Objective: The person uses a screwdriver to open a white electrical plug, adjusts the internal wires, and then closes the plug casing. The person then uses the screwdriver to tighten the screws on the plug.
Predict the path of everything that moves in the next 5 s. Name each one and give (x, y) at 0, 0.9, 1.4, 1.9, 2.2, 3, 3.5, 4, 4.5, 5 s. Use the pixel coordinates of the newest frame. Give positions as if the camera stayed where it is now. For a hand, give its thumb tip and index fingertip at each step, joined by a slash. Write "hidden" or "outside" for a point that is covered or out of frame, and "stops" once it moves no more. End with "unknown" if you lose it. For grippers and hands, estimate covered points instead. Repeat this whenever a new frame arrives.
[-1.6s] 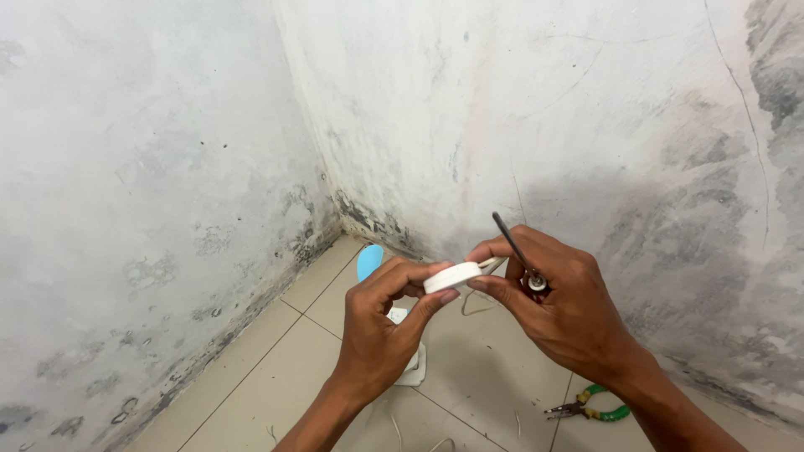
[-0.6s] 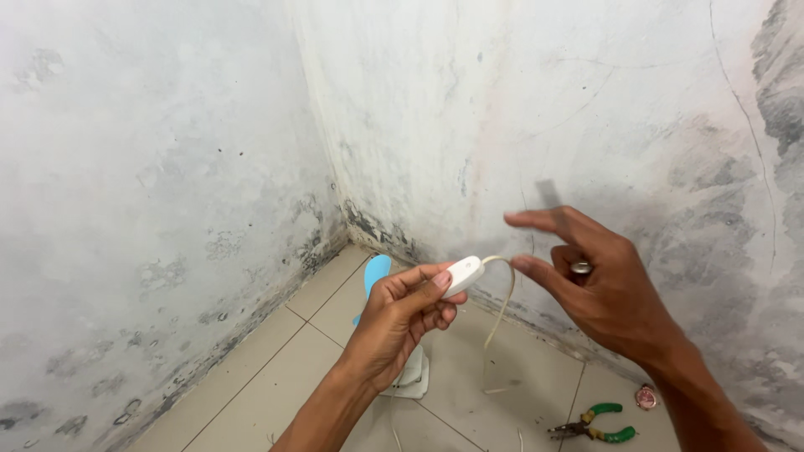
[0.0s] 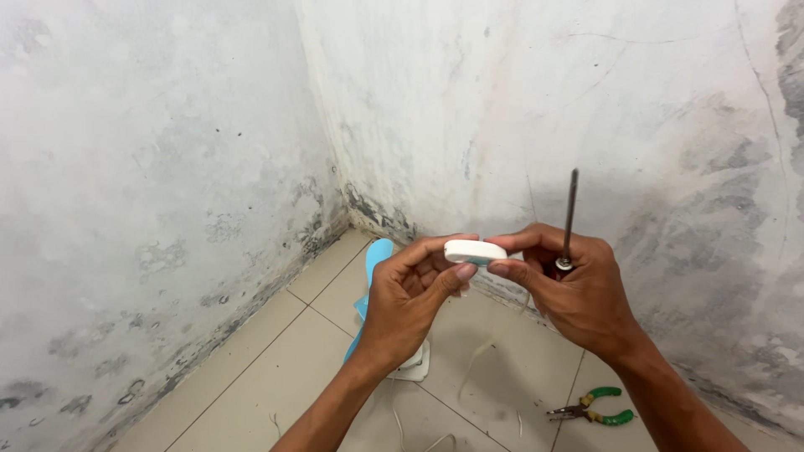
white oval plug casing with cord: (475, 251) (483, 239) (463, 249) (453, 247) (454, 251) (405, 236) (428, 252) (442, 256) (448, 252) (448, 244)
red and white handled screwdriver: (565, 251) (555, 309) (535, 299) (538, 262) (531, 259) (545, 285) (535, 382) (524, 384) (565, 284) (536, 233)
left hand: (467, 269)/(472, 245) (473, 261)/(477, 242) (461, 263)/(462, 244) (447, 256)/(452, 242) (450, 262)/(453, 245) (402, 241)/(404, 236) (427, 256)/(428, 249) (441, 261)/(445, 257) (440, 254)/(443, 251) (445, 249)/(446, 246)
right hand: (497, 266)/(492, 248) (498, 263)/(503, 249) (479, 280)/(485, 258) (482, 268)/(477, 256) (480, 263)/(479, 266) (536, 296)/(541, 306) (532, 407)/(536, 399) (523, 390)/(530, 390) (533, 275)/(535, 281) (501, 252)/(496, 249)

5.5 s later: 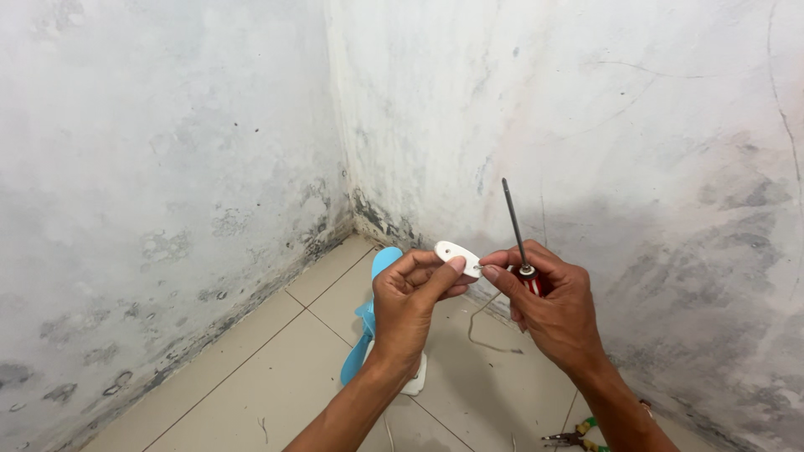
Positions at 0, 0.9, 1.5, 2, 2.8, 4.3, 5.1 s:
white oval plug casing with cord: (459, 257) (462, 259) (465, 257) (469, 266) (417, 230) (420, 235) (419, 240)
red and white handled screwdriver: (524, 257) (514, 272) (525, 257) (525, 251) (525, 281) (509, 279) (510, 289)
left hand: (455, 263)/(459, 262) (461, 265)/(461, 267) (463, 265)/(465, 261) (466, 272)/(465, 270) (418, 236)/(409, 234) (426, 246)/(414, 242) (429, 252)/(420, 225)
right hand: (489, 271)/(485, 270) (493, 274)/(489, 261) (491, 274)/(495, 269) (489, 273)/(497, 271) (539, 311)/(524, 272) (520, 307)/(506, 271) (514, 309)/(544, 309)

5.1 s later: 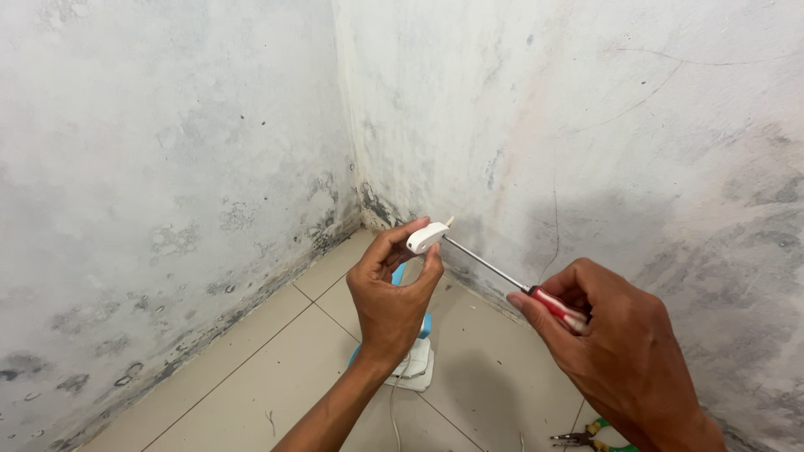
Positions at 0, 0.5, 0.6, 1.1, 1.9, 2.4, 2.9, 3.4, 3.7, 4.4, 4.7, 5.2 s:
white oval plug casing with cord: (427, 236) (428, 238) (428, 238) (427, 238) (418, 264) (432, 260) (447, 268) (433, 279) (432, 270) (430, 258) (433, 258) (439, 259)
red and white handled screwdriver: (520, 286) (521, 287) (523, 285) (523, 287) (498, 320) (515, 330) (549, 339) (507, 337) (513, 327) (524, 315) stops
left hand: (437, 248)/(428, 220) (437, 250)/(429, 225) (437, 251)/(430, 227) (439, 248)/(430, 229) (429, 273)/(427, 257) (440, 269)/(446, 249) (462, 281)/(455, 271) (441, 292)/(439, 276) (431, 290)/(434, 260) (433, 286)/(433, 254) (436, 287)/(435, 254) (440, 288)/(439, 253)
right hand: (524, 307)/(555, 308) (513, 300)/(552, 302) (523, 302)/(550, 311) (522, 305)/(547, 315) (497, 327)/(526, 346) (519, 341)/(548, 366) (543, 357)/(556, 343) (508, 353)/(527, 336) (517, 344)/(537, 336) (531, 337)/(553, 320) (526, 334)/(551, 319) (536, 342)/(556, 318)

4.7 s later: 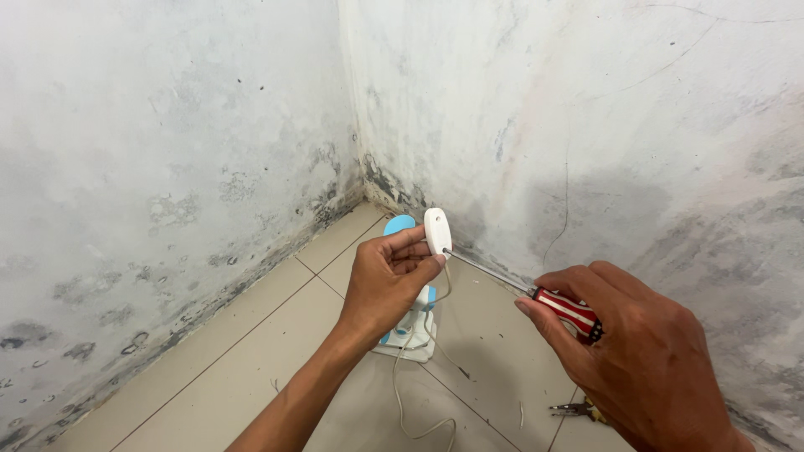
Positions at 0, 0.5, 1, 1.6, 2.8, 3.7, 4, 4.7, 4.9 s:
white oval plug casing with cord: (437, 232) (444, 233) (449, 234) (441, 224) (441, 229) (440, 201) (440, 199) (441, 201) (444, 209)
red and white handled screwdriver: (528, 290) (533, 290) (536, 292) (542, 289) (532, 293) (532, 254) (532, 268) (532, 275) (538, 287)
left hand: (440, 262)/(440, 228) (444, 262)/(443, 227) (446, 265)/(447, 226) (428, 242)/(436, 220) (436, 257)/(442, 226) (439, 225)/(446, 191) (438, 222)/(444, 190) (438, 225)/(447, 194) (442, 233)/(448, 199)
right hand: (531, 309)/(556, 294) (540, 316)/(561, 293) (534, 307)/(572, 312) (553, 325)/(556, 294) (547, 320)/(534, 287) (544, 298)/(527, 241) (544, 308)/(525, 249) (543, 298)/(530, 262) (532, 324)/(559, 279)

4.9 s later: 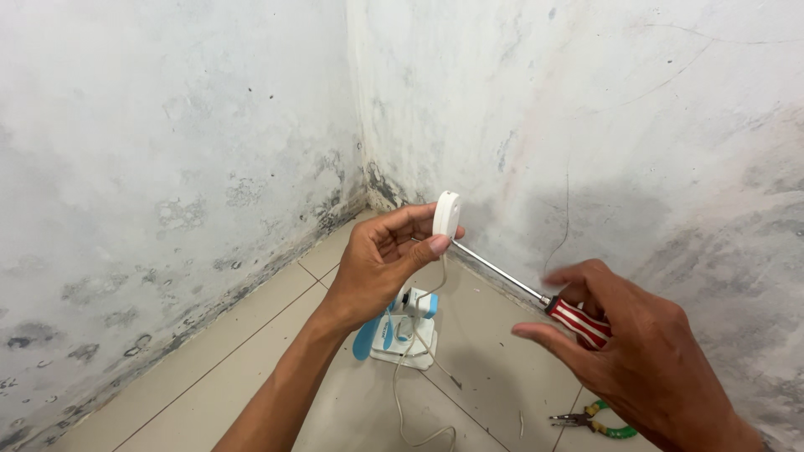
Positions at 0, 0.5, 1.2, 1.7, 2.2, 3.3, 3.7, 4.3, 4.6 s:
white oval plug casing with cord: (446, 217) (463, 233) (464, 234) (459, 233) (462, 231) (454, 238) (447, 235) (443, 233) (441, 238)
red and white handled screwdriver: (538, 296) (573, 283) (570, 271) (561, 275) (550, 288) (538, 287) (537, 284) (532, 284) (530, 285)
left hand: (444, 241)/(451, 208) (471, 258)/(477, 210) (466, 258)/(482, 202) (468, 242)/(473, 191) (453, 239)/(459, 208) (452, 246)/(446, 221) stops
right hand: (532, 333)/(559, 289) (571, 302)/(595, 283) (571, 294)/(606, 290) (551, 294)/(579, 279) (535, 303)/(565, 288) (539, 293)/(554, 292) (530, 299)/(560, 297) (524, 301)/(554, 286) (537, 294)/(548, 292)

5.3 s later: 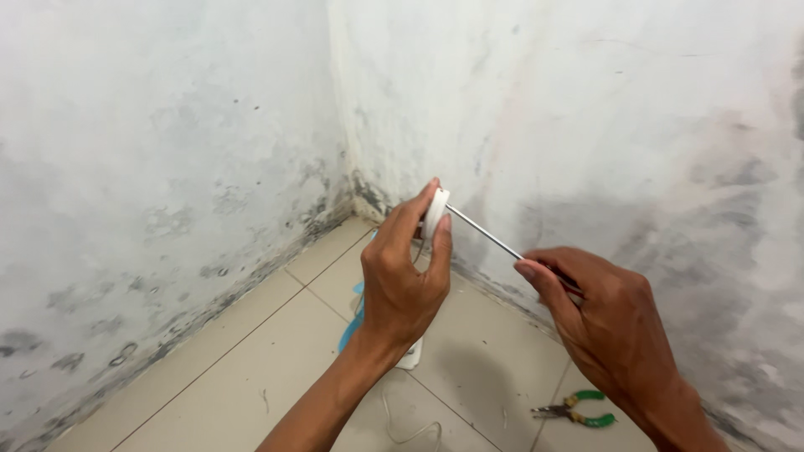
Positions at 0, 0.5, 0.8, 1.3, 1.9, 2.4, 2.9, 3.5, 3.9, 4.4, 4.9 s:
white oval plug casing with cord: (435, 213) (456, 213) (457, 233) (458, 230) (427, 235) (424, 233) (415, 231) (416, 231) (421, 233) (432, 235) (446, 244)
red and white handled screwdriver: (520, 257) (554, 267) (561, 293) (563, 278) (532, 272) (529, 268) (519, 260) (510, 258) (519, 260) (529, 263) (537, 269)
left hand: (443, 220)/(435, 182) (458, 223)/(455, 180) (458, 245)/(456, 199) (464, 246)/(453, 202) (433, 250)/(426, 207) (429, 245)/(423, 206) (419, 240)/(414, 206) (420, 239)/(415, 207) (425, 241)/(421, 209) (437, 244)/(433, 211) (442, 247)/(447, 215)
right hand: (525, 269)/(531, 264) (552, 287)/(578, 283) (537, 326)/(580, 280) (573, 298)/(585, 295) (542, 289)/(554, 291) (534, 287)/(555, 290) (518, 274)/(544, 277) (520, 273)/(534, 279) (518, 281)/(549, 282) (530, 286)/(566, 284) (533, 297)/(562, 288)

